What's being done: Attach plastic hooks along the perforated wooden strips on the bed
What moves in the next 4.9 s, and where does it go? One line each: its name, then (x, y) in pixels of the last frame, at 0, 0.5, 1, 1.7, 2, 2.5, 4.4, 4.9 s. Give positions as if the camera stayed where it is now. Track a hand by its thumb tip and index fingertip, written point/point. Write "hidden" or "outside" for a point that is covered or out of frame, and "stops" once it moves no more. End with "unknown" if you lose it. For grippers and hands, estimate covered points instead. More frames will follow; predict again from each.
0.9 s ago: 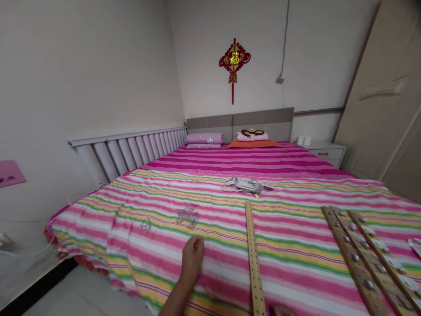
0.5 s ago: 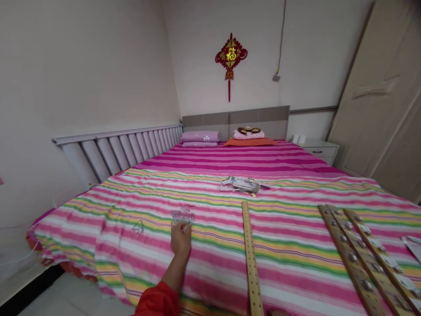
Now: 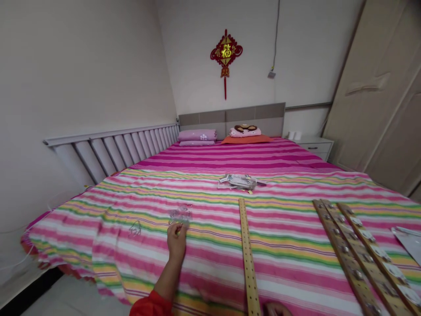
clear plastic adhesive hook: (182, 224) (210, 261) (246, 313) outside outside outside (251, 276) (251, 276)
left hand: (185, 224)/(184, 227) (211, 259)/(210, 256) outside outside/(244, 315) (243, 315)/outside (251, 311)/outside unknown

